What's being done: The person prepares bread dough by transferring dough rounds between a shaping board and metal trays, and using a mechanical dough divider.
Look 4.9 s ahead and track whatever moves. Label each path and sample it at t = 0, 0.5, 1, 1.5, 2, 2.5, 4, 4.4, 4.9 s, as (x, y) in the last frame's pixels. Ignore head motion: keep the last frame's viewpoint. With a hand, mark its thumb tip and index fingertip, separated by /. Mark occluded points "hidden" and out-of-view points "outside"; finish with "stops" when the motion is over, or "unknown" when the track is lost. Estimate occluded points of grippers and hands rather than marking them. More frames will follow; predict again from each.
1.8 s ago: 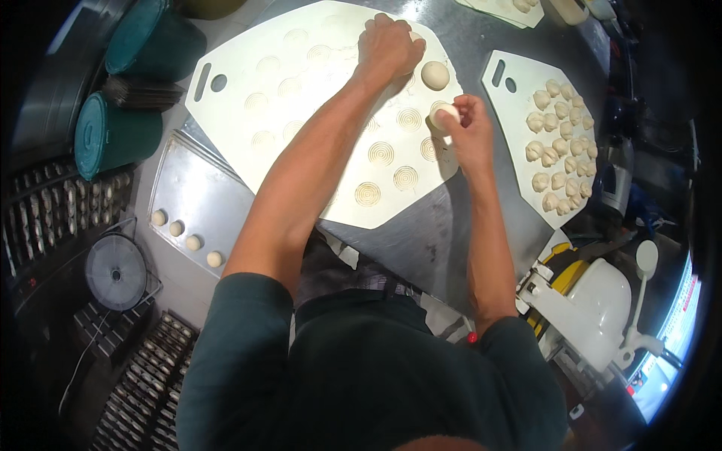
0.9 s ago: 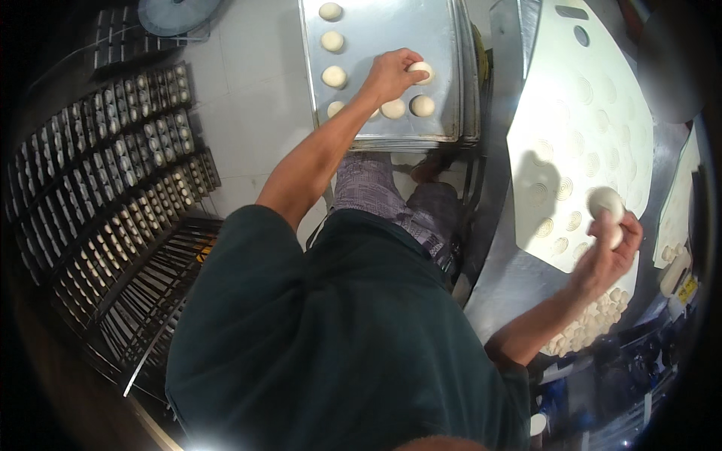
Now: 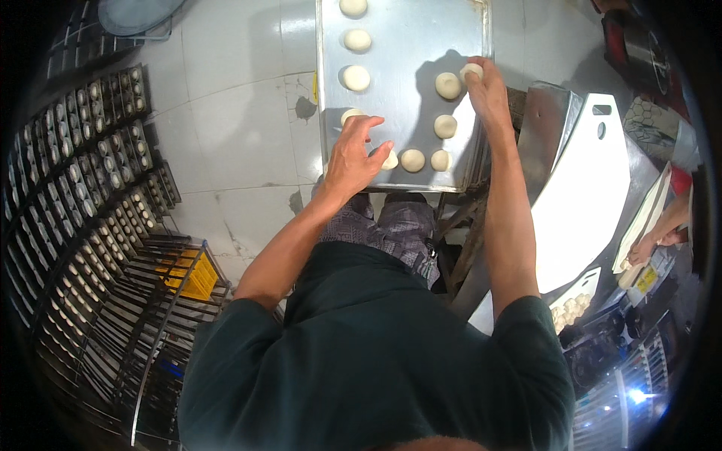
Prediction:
white shaping board loaded with dough pieces: (573, 304) (573, 304) (573, 304) (559, 315) (553, 326) (523, 277) (409, 355) (414, 354) (416, 349)
round dough ball: (472, 74) (448, 44) stops
left hand: (389, 146)/(381, 122) (374, 146)/(366, 121) (412, 159)/(416, 135) (454, 229)/(463, 212) (469, 261)/(480, 248) (457, 248)/(456, 236) (417, 345)/(415, 341) (445, 344)/(440, 337) (441, 343)/(439, 332)
right hand: (466, 71)/(471, 61) (424, 56)/(446, 29) (484, 172)/(513, 141) (585, 254)/(591, 264) (504, 310)/(519, 310) (456, 319)/(455, 307) (365, 363)/(365, 361) (395, 363)/(396, 360) (395, 361)/(398, 355)

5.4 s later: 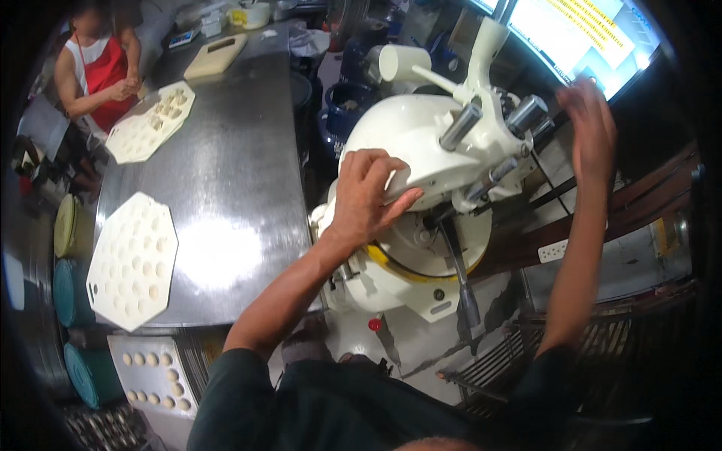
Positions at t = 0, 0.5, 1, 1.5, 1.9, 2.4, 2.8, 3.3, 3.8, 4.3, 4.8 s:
long curved chrome press lever: (504, 9) outside (650, 211) (624, 386) (610, 324) (618, 300) (546, 279) (505, 290) (499, 277) (519, 273) (550, 265)
short metal lever with grey grip: (469, 304) (469, 304) (469, 304) (469, 304) (469, 304) (480, 284) (480, 290) (476, 301) stops
lever with red ball knob: (375, 325) (375, 325) (375, 325) hidden hidden hidden hidden hidden (358, 318) (322, 331) (311, 335)
left hand: (411, 195)/(401, 167) (422, 193)/(412, 166) (419, 185)/(406, 166) (630, 356)/(632, 328) (533, 362)/(543, 337) (498, 302)/(494, 294) (497, 307)/(495, 298) (407, 320)/(399, 313) (365, 329)/(362, 325) (338, 334)/(332, 328) (325, 335)/(320, 329)
right hand: (585, 88)/(573, 77) outside unknown

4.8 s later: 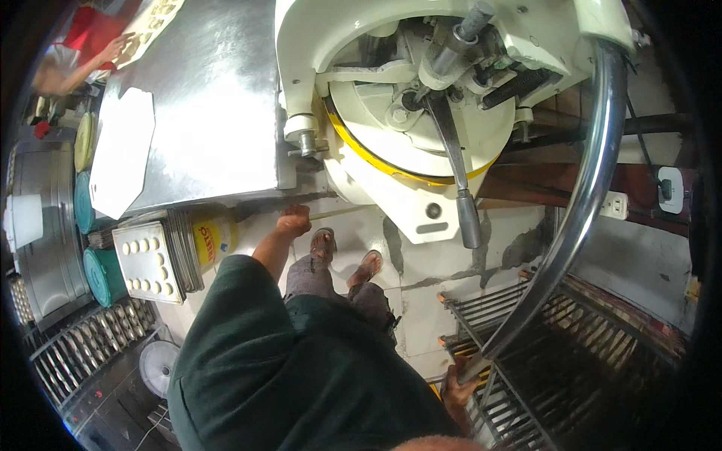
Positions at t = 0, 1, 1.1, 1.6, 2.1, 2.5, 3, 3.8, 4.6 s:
long curved chrome press lever: (582, 214) (595, 233) (591, 234) (596, 235) (601, 238) (606, 237) (612, 239) (607, 254) (597, 272)
left hand: (307, 221)/(304, 214) (310, 223)/(308, 212) (310, 222)/(308, 212) (310, 221)/(309, 214) (312, 222)/(310, 213) (311, 222)/(310, 214) (313, 220)/(311, 213) (313, 221)/(310, 211) (319, 207)/(306, 204)

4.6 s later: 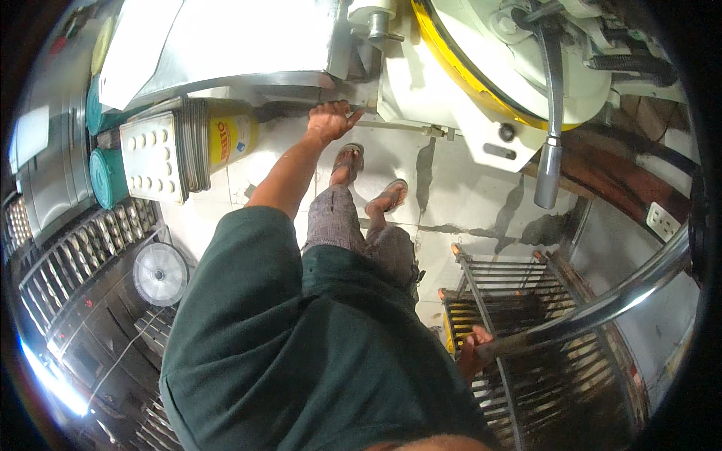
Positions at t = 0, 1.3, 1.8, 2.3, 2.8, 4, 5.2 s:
white shaping board loaded with dough pieces: (479, 122) (479, 122) (479, 122) (479, 122) (479, 122) (473, 201) (150, 70)
long curved chrome press lever: (632, 293) (647, 346) hidden hidden hidden hidden hidden
lever with red ball knob: (331, 117) (400, 132) stops
left hand: (362, 115)/(345, 110) (331, 44)/(325, 39) (331, 42)/(322, 37) (325, 49)/(316, 42) (330, 37)/(319, 30) (383, 144)/(398, 146) (174, 135)/(184, 126)
right hand: (468, 339)/(473, 334) outside/(492, 444) unknown

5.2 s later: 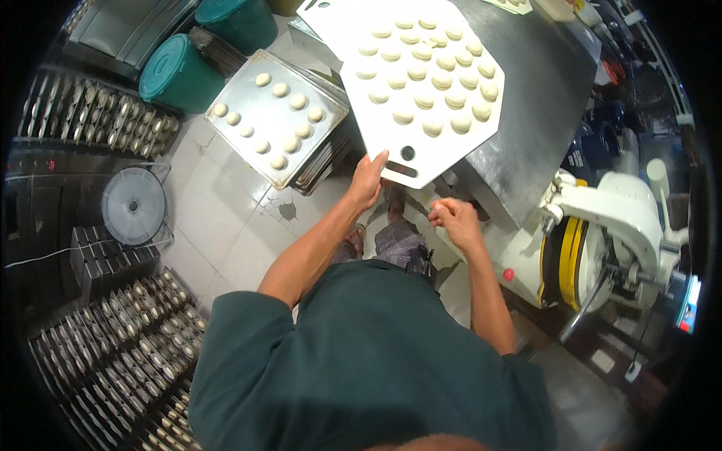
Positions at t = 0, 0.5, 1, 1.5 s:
white shaping board loaded with dough pieces: (424, 86) (405, 64) (400, 69) (400, 48)
left hand: (384, 148)/(391, 149) (336, 125)/(346, 131) (315, 122)/(321, 125) (322, 66)/(302, 70)
right hand: (438, 203)/(433, 209) (431, 32)/(426, 26) (472, 34)/(470, 33) (552, 37)/(549, 37)

